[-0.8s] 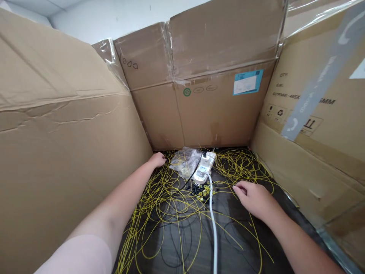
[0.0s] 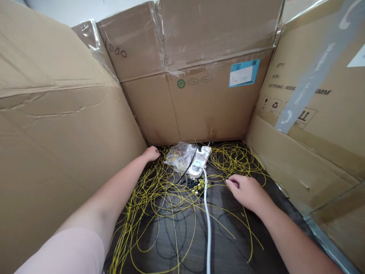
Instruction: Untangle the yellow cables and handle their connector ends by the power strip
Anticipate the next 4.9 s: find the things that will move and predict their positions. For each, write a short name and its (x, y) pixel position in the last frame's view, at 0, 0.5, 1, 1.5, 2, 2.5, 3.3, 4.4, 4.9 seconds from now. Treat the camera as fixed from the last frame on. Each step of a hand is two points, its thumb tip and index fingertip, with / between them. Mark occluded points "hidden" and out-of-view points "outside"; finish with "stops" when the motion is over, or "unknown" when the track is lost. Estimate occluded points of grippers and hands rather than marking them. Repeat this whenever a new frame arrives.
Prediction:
thin yellow cable: hidden (154, 170) (195, 235) (193, 233) (191, 238) (192, 235) (192, 233) (195, 230) (195, 227)
left hand: (161, 156)/(160, 156) (159, 146)/(159, 148) (211, 189)/(216, 187) (208, 195)/(209, 185) (206, 196)/(209, 195) (207, 193)/(207, 196) (204, 190)/(201, 200) (201, 190)/(204, 195) (191, 178)/(193, 182)
right hand: (227, 180)/(228, 186) (228, 180)/(228, 185) (219, 190)/(207, 181) (211, 186)/(205, 179) (204, 191)/(204, 188) (208, 191)/(205, 190) (205, 194)/(206, 194) (234, 178)/(232, 181) (218, 184)/(217, 184)

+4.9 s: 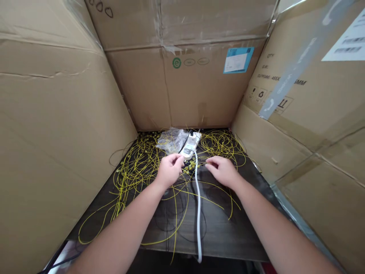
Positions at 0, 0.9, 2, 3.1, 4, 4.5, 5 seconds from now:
thin yellow cable: (187, 198) (174, 197) (205, 139) (191, 129) (220, 140) hidden hidden
left hand: (184, 158)/(186, 162) (192, 130)/(192, 132) (173, 159)/(174, 157) (168, 157)/(171, 158) (177, 166)/(179, 167) (180, 170)/(180, 170) (187, 165)/(186, 167)
right hand: (208, 163)/(206, 164) (201, 165)/(200, 164) (278, 92)/(267, 98) unknown

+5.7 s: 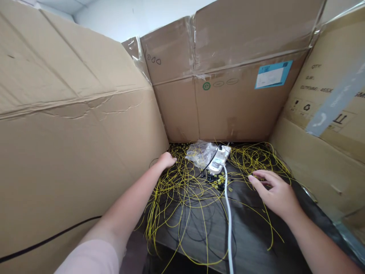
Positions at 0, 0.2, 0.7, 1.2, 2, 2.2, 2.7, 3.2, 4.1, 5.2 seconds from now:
thin yellow cable: hidden hidden hidden (169, 185) (199, 258) (198, 256) (197, 259) (194, 259) (198, 259) (192, 190)
left hand: (177, 159)/(173, 163) (179, 164)/(175, 166) (179, 161)/(175, 162) (178, 165)/(173, 163) (221, 189)/(222, 191) (221, 191)/(223, 194) (217, 190)/(213, 197) (211, 180)/(210, 185) (218, 190)/(223, 189) (193, 173)/(195, 168)
right hand: (250, 178)/(252, 174) (251, 178)/(252, 175) (248, 179)/(250, 176) (247, 180)/(248, 177) (225, 192)/(222, 195) (223, 192)/(228, 201) (224, 191)/(224, 194) (219, 177)/(217, 172) (223, 190)/(226, 199) unknown

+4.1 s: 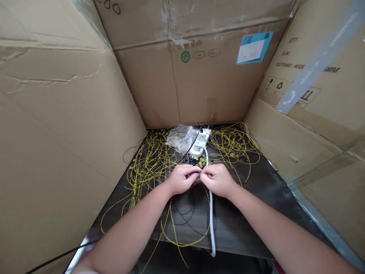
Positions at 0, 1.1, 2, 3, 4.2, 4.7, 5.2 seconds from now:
thin yellow cable: (182, 245) (173, 178) (197, 205) (198, 166) (202, 166) (206, 191) hidden
left hand: (200, 174)/(205, 173) (174, 160)/(176, 155) (213, 166)/(221, 162) (183, 163)/(183, 157) (191, 171)/(192, 165) (204, 177)/(208, 172) (190, 159)/(191, 154)

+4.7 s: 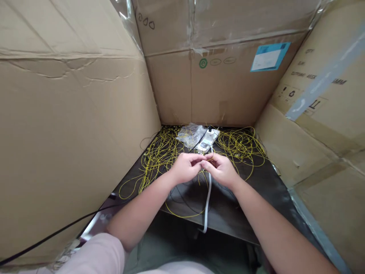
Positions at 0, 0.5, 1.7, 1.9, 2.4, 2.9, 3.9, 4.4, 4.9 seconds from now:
thin yellow cable: hidden hidden hidden hidden hidden hidden (164, 152) (171, 144) (175, 207)
left hand: (205, 164)/(209, 162) (196, 151)/(197, 148) (171, 129)/(169, 135) (172, 133)/(172, 134) (165, 132)/(166, 131) (161, 142)/(162, 142) (166, 135)/(165, 133) (175, 99)/(173, 99) (218, 151)/(218, 154)

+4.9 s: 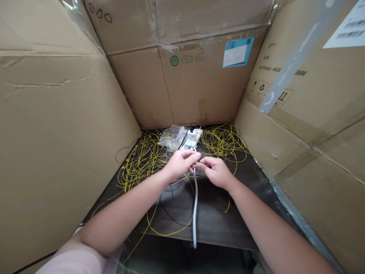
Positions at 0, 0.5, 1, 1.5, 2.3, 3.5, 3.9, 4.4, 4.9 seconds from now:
left hand: (199, 156)/(200, 158) (196, 164)/(200, 166) (190, 164)/(192, 165) (190, 168)/(194, 165) (191, 166)/(191, 170) (183, 157)/(184, 162) (179, 156)/(181, 159) (187, 164)/(189, 166) (189, 171)/(196, 168)
right hand: (197, 165)/(200, 170) (194, 166)/(198, 174) (193, 166)/(192, 162) (192, 166)/(191, 164) (195, 166)/(191, 166) (196, 161)/(193, 161) (186, 159)/(185, 159) (189, 164)/(188, 165) (194, 170)/(195, 176)

